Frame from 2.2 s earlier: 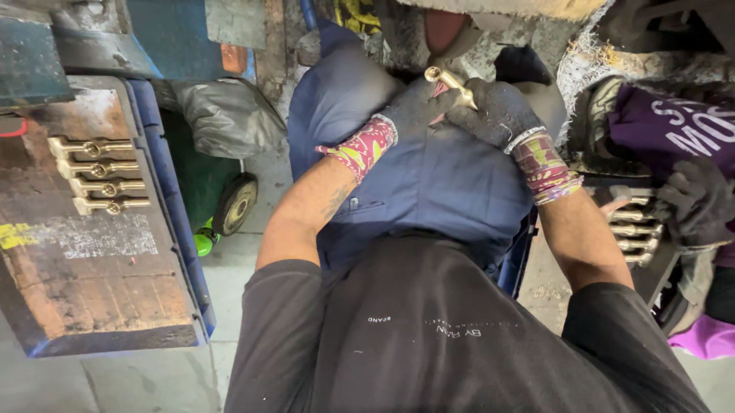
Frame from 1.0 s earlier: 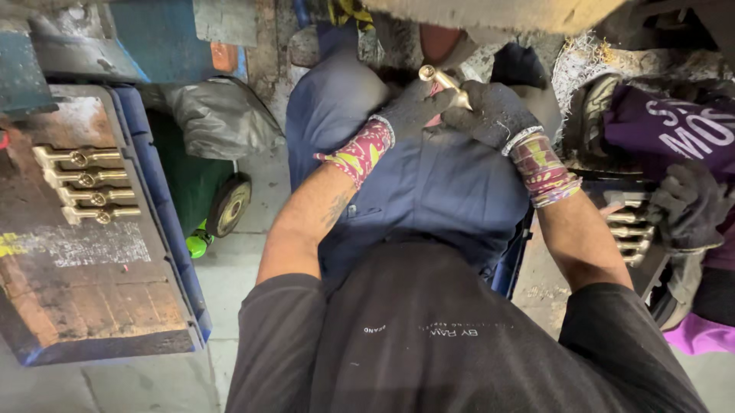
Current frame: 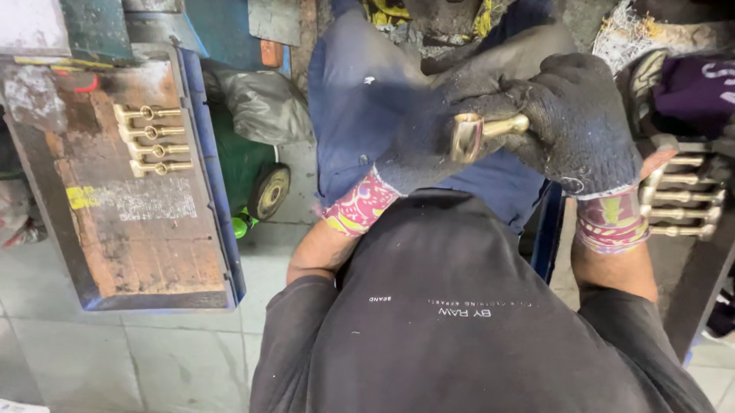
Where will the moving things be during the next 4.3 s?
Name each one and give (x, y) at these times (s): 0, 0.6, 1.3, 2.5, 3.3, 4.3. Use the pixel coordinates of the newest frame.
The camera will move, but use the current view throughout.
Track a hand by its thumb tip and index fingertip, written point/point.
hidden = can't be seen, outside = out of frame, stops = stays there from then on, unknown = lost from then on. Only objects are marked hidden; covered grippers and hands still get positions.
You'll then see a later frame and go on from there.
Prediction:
brass faucet fitting: (494, 128) (459, 55) (449, 65) (479, 59) (440, 48) (438, 46)
left hand: (469, 103)/(509, 121) (458, 83)/(446, 56) (459, 62)/(449, 58) (448, 73)/(440, 55) (430, 50)/(422, 54) (428, 45)/(421, 46)
right hand: (504, 141)/(508, 90) (452, 94)/(445, 76) (438, 72)/(432, 75) (443, 90)/(457, 61) (424, 70)/(427, 69) (419, 67)/(423, 61)

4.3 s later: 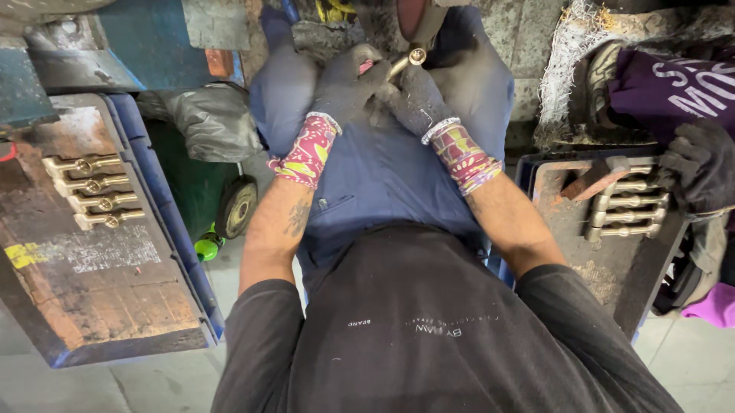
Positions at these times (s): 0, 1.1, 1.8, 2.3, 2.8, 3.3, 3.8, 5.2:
brass faucet fitting: (399, 67) (408, 68) (471, 200) (403, 73) (396, 87) (386, 93) (439, 159) (500, 221)
left hand: (387, 69)/(380, 67) (380, 80)/(368, 62) (431, 217)/(424, 176) (396, 68)/(386, 67) (401, 81)/(384, 82) (390, 82)/(377, 85) (405, 144)/(399, 134) (457, 226)/(454, 180)
right hand: (380, 91)/(383, 82) (377, 89)/(381, 79) (426, 177)/(435, 157) (392, 84)/(399, 81) (386, 102)/(398, 91) (375, 104)/(381, 88) (421, 159)/(415, 135) (458, 195)/(458, 159)

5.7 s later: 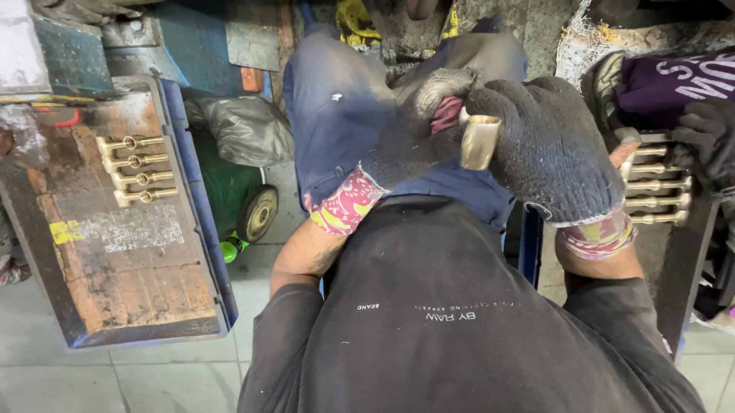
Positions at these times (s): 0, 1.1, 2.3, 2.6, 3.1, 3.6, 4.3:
brass faucet fitting: (475, 135) (540, 143) (631, 224) (663, 260) stops
brass faucet fitting: (130, 142) (130, 142) hidden hidden hidden hidden (132, 216)
left hand: (440, 89)/(445, 98) (480, 144)/(487, 117) (486, 141)/(486, 104) (485, 151)/(486, 121) (418, 154)/(419, 130) (150, 161)/(149, 172) (135, 219)/(117, 205)
right hand: (487, 144)/(475, 99) (560, 159)/(569, 116) (648, 215)/(653, 230) (681, 204)/(693, 200) (413, 166)/(458, 106) (360, 144)/(388, 87) (304, 181)/(294, 147)

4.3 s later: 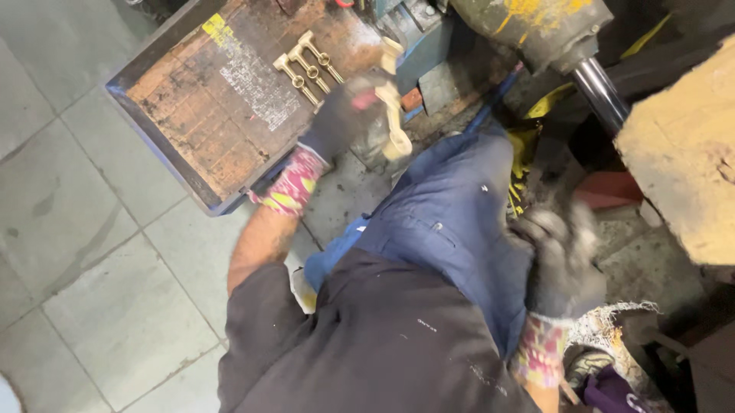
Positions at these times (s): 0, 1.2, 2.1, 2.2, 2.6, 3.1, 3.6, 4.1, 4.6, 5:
brass faucet fitting: (393, 106) (663, 334) (665, 248) (662, 246) (665, 245) (663, 253) (702, 270) outside outside (730, 299)
reddish-brown polishing compound bar: hidden outside (671, 331) (635, 278) (626, 254) (690, 302) outside outside stops
left hand: (385, 106)/(386, 84) (579, 295)/(584, 264) (582, 243)/(577, 225) (579, 242)/(577, 225) (580, 247)/(581, 227) (579, 247)/(577, 227) (619, 249)/(631, 220) (648, 324)/(658, 292) (639, 278)/(651, 257) (623, 270)/(606, 265)
right hand: (542, 239)/(560, 215) outside (683, 330)/(677, 313) (651, 273)/(648, 267) (639, 243)/(641, 240) (708, 286)/(715, 293) outside (613, 339)/(661, 341) (604, 308)/(627, 295) (625, 275)/(660, 255)

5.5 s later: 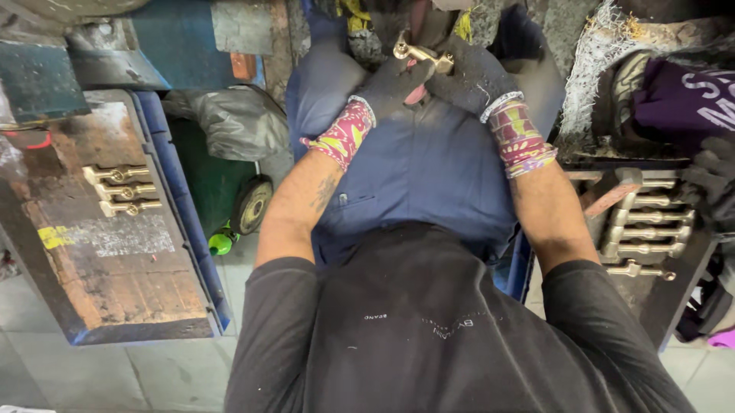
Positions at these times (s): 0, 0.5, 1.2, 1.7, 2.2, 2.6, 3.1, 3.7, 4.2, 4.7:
brass faucet fitting: (424, 55) (445, 61) (421, 55) (447, 60) (442, 59) (426, 53) (457, 162) (479, 194) (450, 68) (432, 64)
left hand: (430, 67)/(429, 70) (451, 77)/(443, 89) (430, 68)/(433, 64) (454, 77)/(445, 88) (449, 72)/(453, 69) (435, 65)/(438, 67) (458, 176)/(454, 127) (476, 216)/(478, 168) (453, 83)/(458, 84) (445, 78)/(444, 78)
right hand: (427, 78)/(442, 53) (439, 84)/(453, 56) (426, 81)/(436, 54) (443, 85)/(457, 62) (443, 82)/(453, 57) (432, 77)/(440, 51) (458, 177)/(478, 118) (472, 201)/(494, 141) (457, 94)/(472, 66) (442, 102)/(457, 71)

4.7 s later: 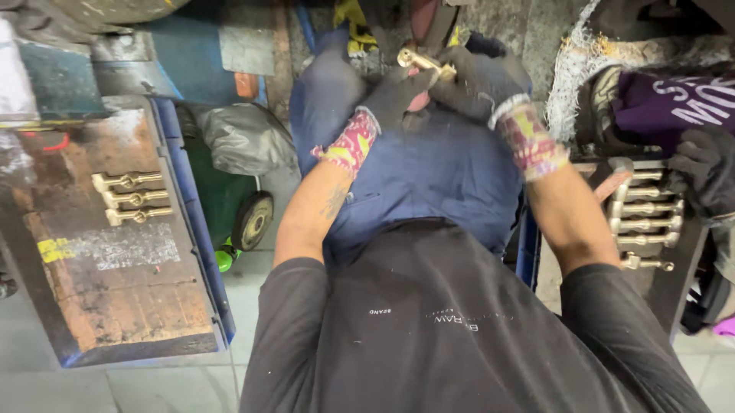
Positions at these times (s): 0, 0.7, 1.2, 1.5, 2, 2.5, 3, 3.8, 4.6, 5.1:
brass faucet fitting: (426, 63) (422, 93) (428, 85) (426, 87) (457, 121) (455, 138) (414, 83) (415, 69) (418, 69) (411, 68)
left hand: (438, 78)/(437, 79) (436, 83)/(427, 84) (445, 78)/(429, 74) (440, 80)/(424, 84) (444, 135)/(441, 99) (414, 164)/(422, 116) (396, 108)/(390, 92) (397, 90)/(398, 73) (400, 95)/(403, 73) (393, 98)/(393, 79)
right hand: (437, 93)/(449, 66) (417, 100)/(423, 89) (421, 95)/(428, 82) (418, 97)/(423, 92) (453, 121)/(476, 80) (438, 160)/(450, 126) (404, 98)/(406, 95) (401, 84)/(402, 74) (405, 81)/(410, 72) (398, 87)/(401, 86)

